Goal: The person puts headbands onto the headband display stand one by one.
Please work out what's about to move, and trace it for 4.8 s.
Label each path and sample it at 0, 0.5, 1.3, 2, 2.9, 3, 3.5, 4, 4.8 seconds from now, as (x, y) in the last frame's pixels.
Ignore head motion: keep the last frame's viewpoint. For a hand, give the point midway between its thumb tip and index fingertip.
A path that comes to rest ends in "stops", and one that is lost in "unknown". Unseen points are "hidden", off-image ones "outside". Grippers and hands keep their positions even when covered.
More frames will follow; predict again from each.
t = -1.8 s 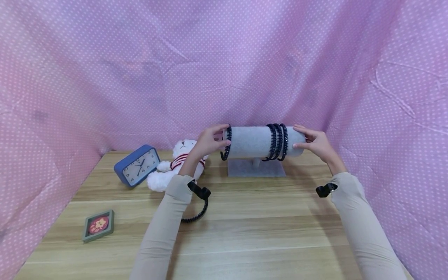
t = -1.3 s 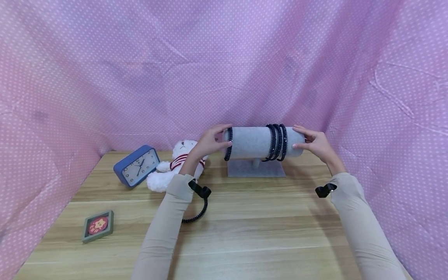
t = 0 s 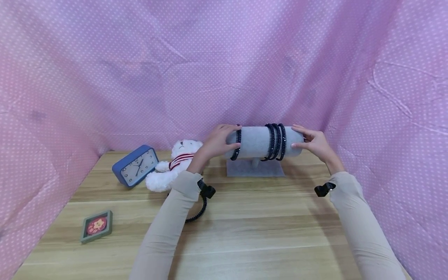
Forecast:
black toothed headband: (239, 141) (244, 140) (253, 141) (261, 140) (265, 139) stops
left hand: (240, 136) (246, 136) (256, 137) (263, 137) (267, 134) (268, 134) unknown

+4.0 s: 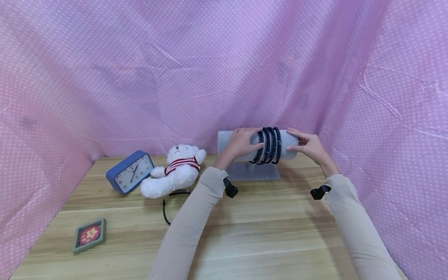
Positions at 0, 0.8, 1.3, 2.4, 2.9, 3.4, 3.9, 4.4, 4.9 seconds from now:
dark purple toothed headband: (165, 211) (165, 211) (165, 211) (165, 211) (202, 212) (215, 210) (219, 209) (222, 206) (224, 201)
left hand: (263, 136) (260, 137) (250, 163) (198, 217) (198, 223) (209, 220) (209, 221) (212, 220) (217, 212)

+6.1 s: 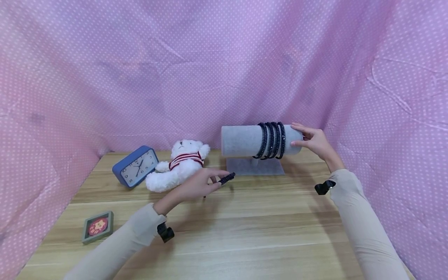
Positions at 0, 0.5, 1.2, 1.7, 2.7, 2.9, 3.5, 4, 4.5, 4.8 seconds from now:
dark purple toothed headband: (227, 178) (223, 176) (213, 157) (207, 147) (210, 131) (211, 131) (215, 134) (219, 135) (223, 136) (224, 137)
left hand: (224, 180) (220, 176) (207, 158) (202, 149) (207, 132) (209, 131) (213, 133) (218, 128) (222, 130) (223, 130)

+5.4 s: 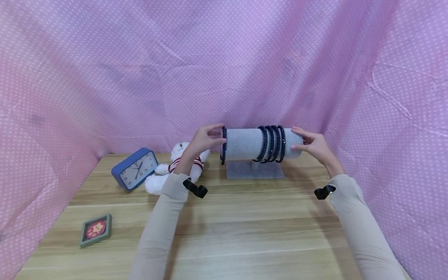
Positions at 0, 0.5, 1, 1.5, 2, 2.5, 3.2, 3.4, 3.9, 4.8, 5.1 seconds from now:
dark purple toothed headband: (225, 142) (225, 143) (225, 143) (228, 142) (233, 143) (240, 142) (245, 143) (246, 143) (251, 143) stops
left hand: (223, 132) (225, 134) (225, 134) (228, 135) (233, 137) (241, 137) (247, 137) (247, 137) (253, 140) (256, 142) (257, 143)

